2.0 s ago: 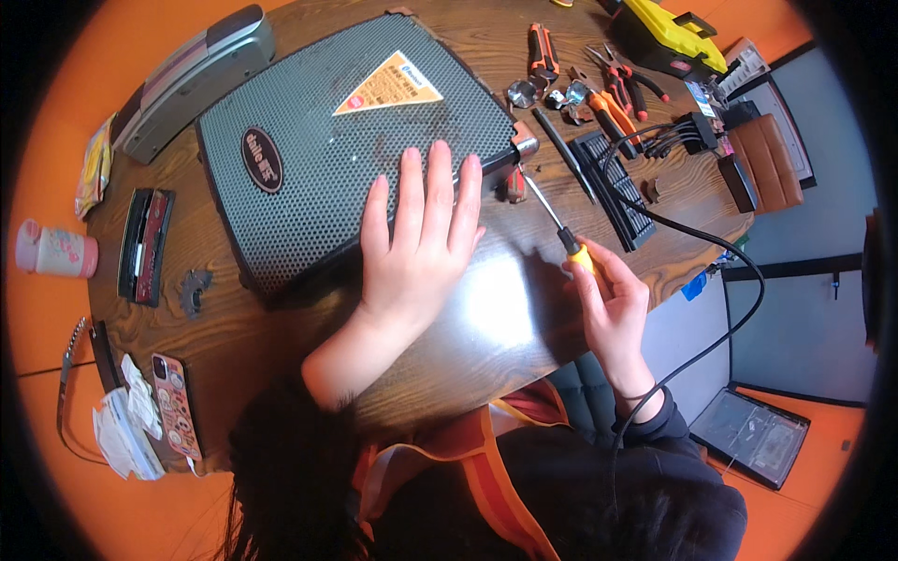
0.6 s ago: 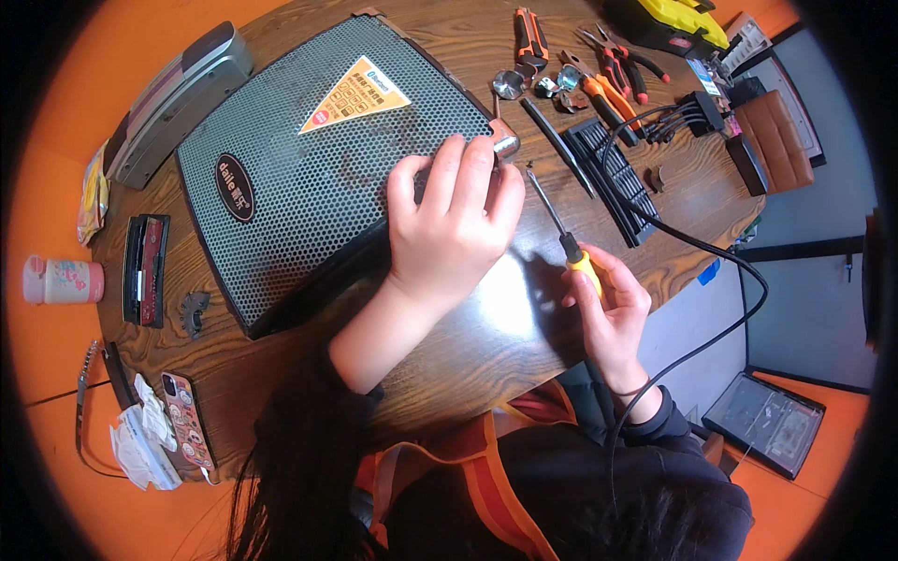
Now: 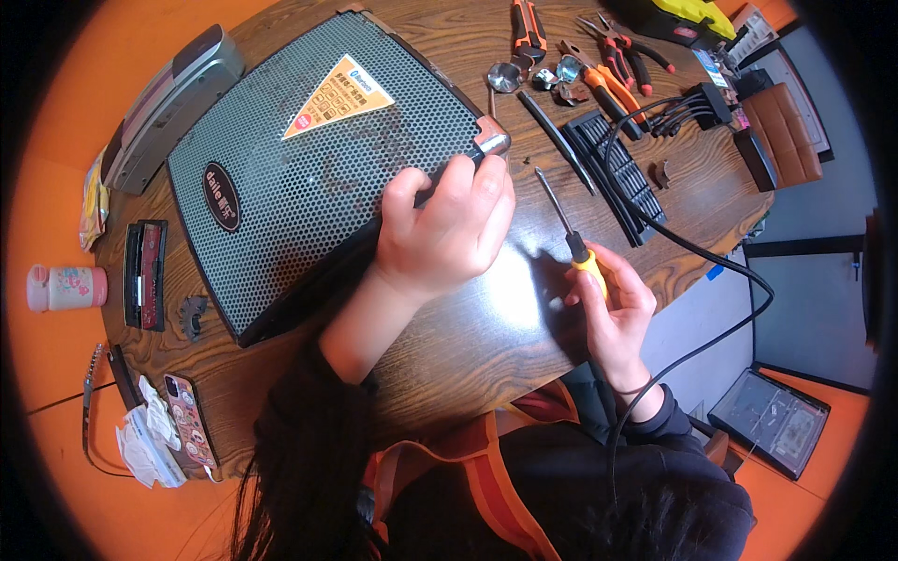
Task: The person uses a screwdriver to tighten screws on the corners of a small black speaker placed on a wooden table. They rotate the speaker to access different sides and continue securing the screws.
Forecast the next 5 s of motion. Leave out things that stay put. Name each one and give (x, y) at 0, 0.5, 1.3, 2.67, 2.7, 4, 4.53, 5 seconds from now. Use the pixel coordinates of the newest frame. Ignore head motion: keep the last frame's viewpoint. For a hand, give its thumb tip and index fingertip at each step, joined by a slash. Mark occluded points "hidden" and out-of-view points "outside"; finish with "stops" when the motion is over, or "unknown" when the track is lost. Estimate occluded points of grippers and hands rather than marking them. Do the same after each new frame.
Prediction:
yellow-handled screwdriver: (577, 245) (582, 257) (588, 259) (590, 260) (589, 261) (548, 249) (562, 234) (563, 231)
small dark screw: (537, 170) (529, 196) hidden hidden hidden (486, 159) (493, 154) (499, 150)
left hand: (488, 184)/(496, 174) (502, 223)/(519, 199) (500, 217)/(516, 197) (500, 217)/(524, 198) (498, 216)/(524, 197) (501, 201)/(502, 186) (524, 181)/(539, 183) (524, 181)/(543, 181)
right hand: (577, 277)/(582, 243) (585, 286)/(601, 252) (596, 288)/(611, 264) (601, 287)/(614, 262) (597, 291)/(611, 264) (567, 285)/(560, 264) (591, 299)/(619, 266) (589, 302)/(602, 270)

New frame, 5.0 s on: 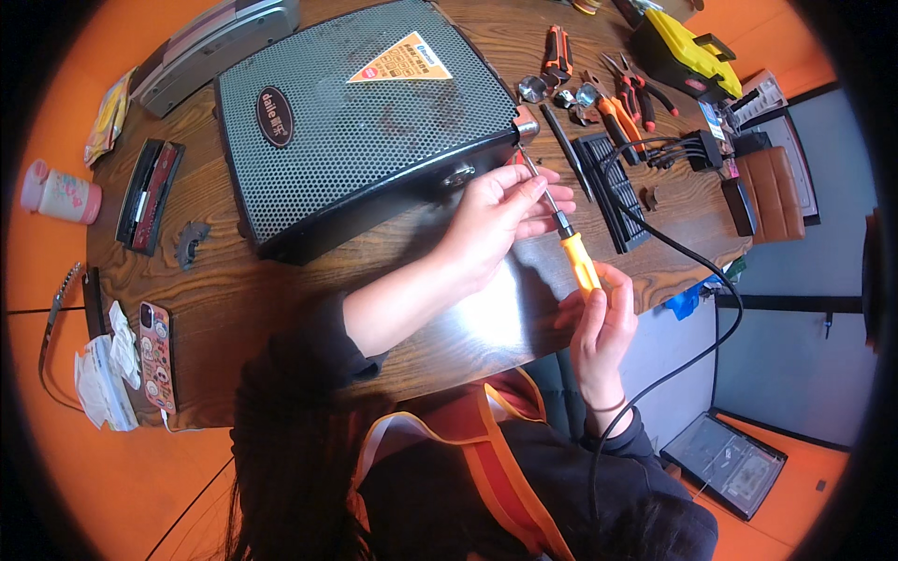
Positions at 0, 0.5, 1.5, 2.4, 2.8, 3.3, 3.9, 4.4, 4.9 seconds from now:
yellow-handled screwdriver: (563, 224) (564, 220) (569, 223) (572, 217) (568, 217) (573, 214) (566, 223) (547, 289) (512, 277)
left hand: (539, 173)/(552, 179) (544, 180)/(557, 180) (466, 206)/(502, 153) (486, 216)/(495, 148) (489, 222)/(498, 152) (511, 235)/(485, 163) (495, 227)/(476, 167) (450, 352)/(443, 346) (180, 255)/(184, 253)
right hand: (577, 293)/(590, 267) (565, 298)/(603, 263) (581, 275)/(611, 258) (583, 259)/(595, 243) (587, 253)/(580, 231) (576, 245)/(594, 235) (569, 260)/(573, 235) (551, 306)/(539, 301) (512, 292)/(509, 295)

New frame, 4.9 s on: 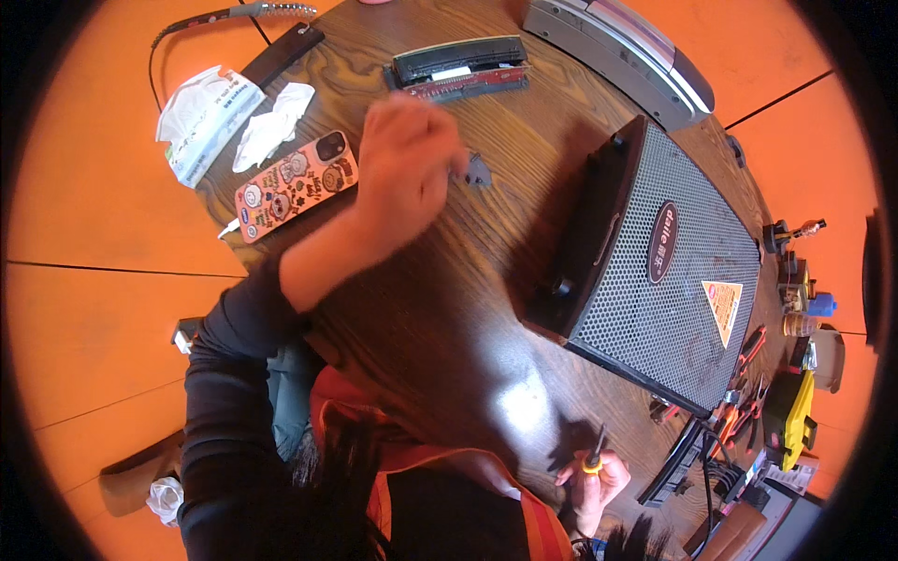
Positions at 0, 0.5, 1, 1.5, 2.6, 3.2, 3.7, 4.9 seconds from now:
yellow-handled screwdriver: (593, 457) (562, 434) (565, 435) (563, 437) (565, 438) (552, 427) (658, 481) (755, 424)
left hand: (447, 165)/(455, 172) (473, 150)/(484, 139) (463, 154)/(474, 141) (471, 191)/(480, 179) (452, 191)/(471, 139) (452, 175)/(471, 114) (426, 92)/(429, 55) (426, 105)/(438, 80)
right hand: (586, 467)/(576, 461) (552, 453)/(560, 439) (552, 452)/(560, 438) (552, 453)/(559, 438) (553, 454)/(560, 439) (544, 445)/(551, 424) (649, 448)/(655, 452) (742, 410)/(767, 408)

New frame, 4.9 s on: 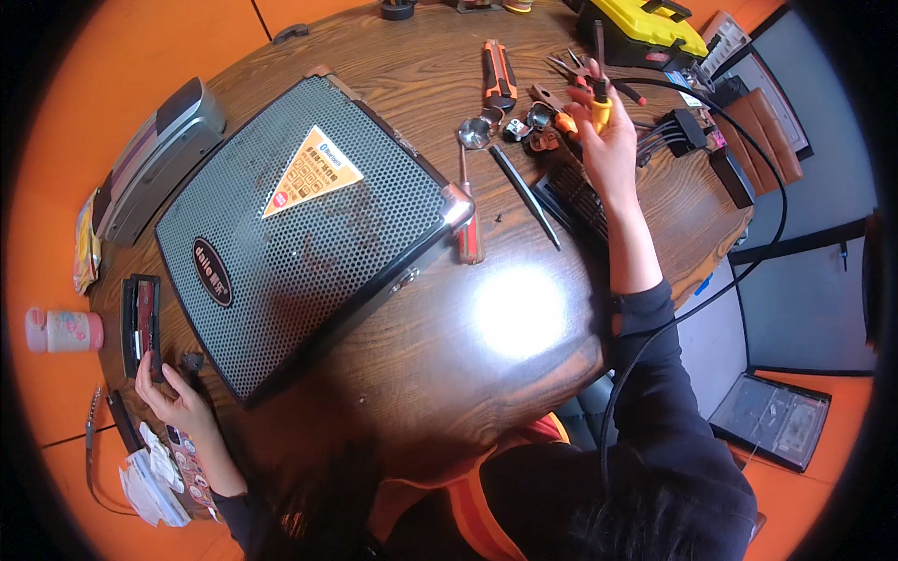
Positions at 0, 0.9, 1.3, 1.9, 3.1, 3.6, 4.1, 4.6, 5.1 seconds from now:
yellow-handled screwdriver: (600, 90) (531, 106) (526, 101) (576, 89) (383, 376) (381, 380) (359, 363) (372, 355) (377, 355)
small metal screw: hidden hidden hidden hidden hidden (201, 396) (202, 365) (228, 382) (234, 393)
left hand: (158, 367)/(143, 354) (158, 368)/(142, 355) (161, 367)/(146, 354) (164, 379)/(151, 369) (312, 399)/(312, 406) (188, 396)/(205, 402) (194, 375)/(197, 357) (207, 379)/(221, 383) (217, 388)/(230, 395)
right hand: (571, 105)/(586, 66) (536, 135)/(538, 121) (538, 124)/(542, 115) (536, 110)/(538, 93) (393, 390)/(347, 349) (395, 395)/(382, 367) (383, 384)/(363, 353) (395, 388)/(398, 361) (401, 387)/(401, 360)

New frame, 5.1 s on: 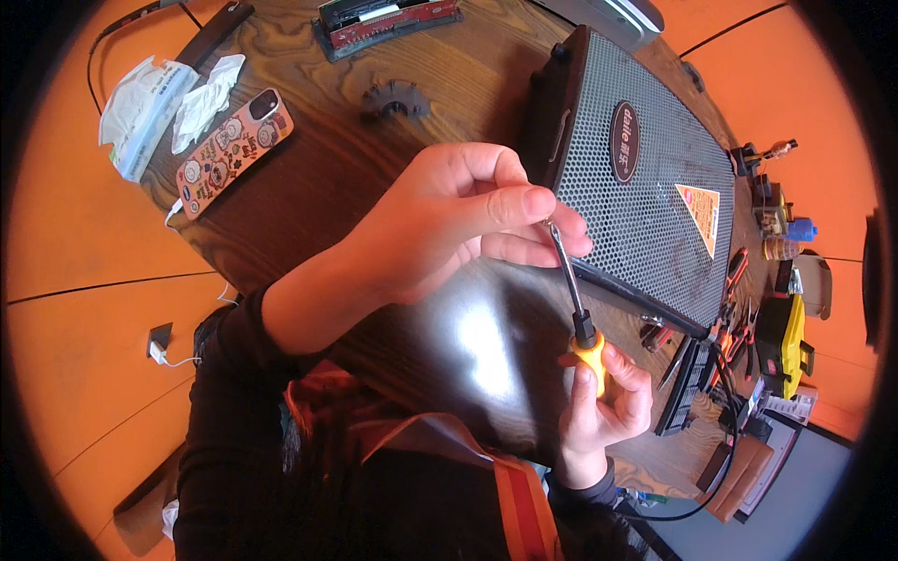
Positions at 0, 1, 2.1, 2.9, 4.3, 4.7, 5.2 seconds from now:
yellow-handled screwdriver: (584, 328) (558, 335) (754, 374) (739, 320) (774, 355) (564, 426) (608, 413)
small metal screw: (549, 222) (512, 209) hidden hidden hidden hidden hidden
left hand: (539, 192)/(527, 210) (528, 239)/(516, 233) (403, 145)/(423, 128) (384, 164)/(390, 163) (463, 173)/(466, 162) (469, 168)/(473, 153) (468, 241)/(489, 192)
right hand: (567, 364)/(597, 352) (545, 368)/(572, 342) (733, 353)/(757, 351) (719, 317)/(728, 324) (744, 322)/(748, 328) (559, 373)/(577, 390) (554, 364)/(585, 387)

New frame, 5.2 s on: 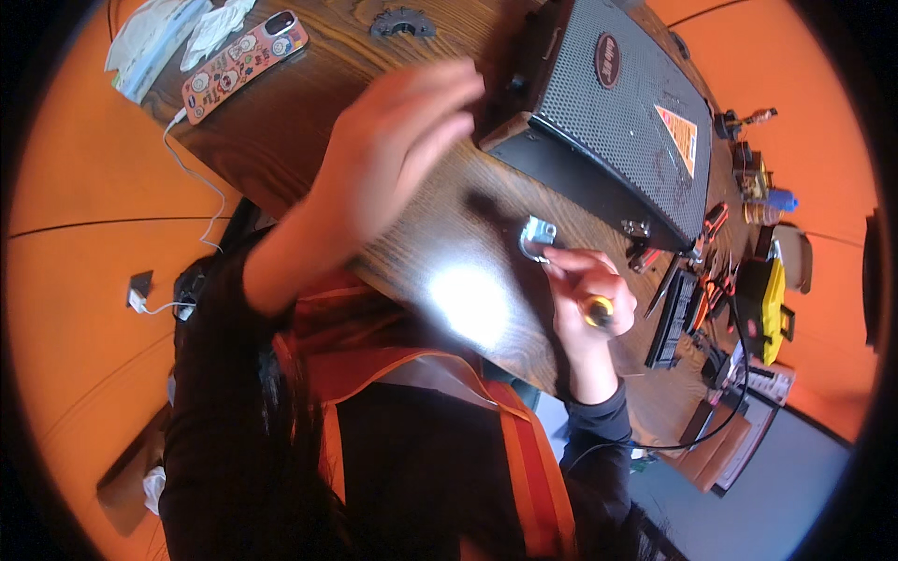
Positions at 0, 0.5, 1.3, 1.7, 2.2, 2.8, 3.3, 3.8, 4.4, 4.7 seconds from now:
yellow-handled screwdriver: (599, 313) (603, 257) (576, 252) (576, 250) (576, 246) (573, 244) (586, 255) (590, 138) (603, 134) (601, 137)
chrome corner protector: (537, 238) (495, 171) (522, 136) (526, 121) (535, 119) (539, 132) (545, 120) (539, 113) stops
left hand: (462, 130)/(484, 85) (500, 214)/(500, 127) (515, 156)/(527, 110) (521, 153)/(523, 88) (529, 155)/(521, 102) (529, 157)/(545, 108) (527, 134)/(549, 89) (518, 136)/(540, 81) (470, 131)/(482, 115) (477, 130)/(485, 118)
right hand: (543, 260)/(575, 285) (544, 259)/(566, 248) (541, 259)/(536, 249) (543, 259)/(536, 248) (538, 252)/(537, 244) (535, 250)/(533, 246) (542, 254)/(549, 246) (551, 141)/(559, 107) (552, 137)/(566, 113) (555, 142)/(567, 113)

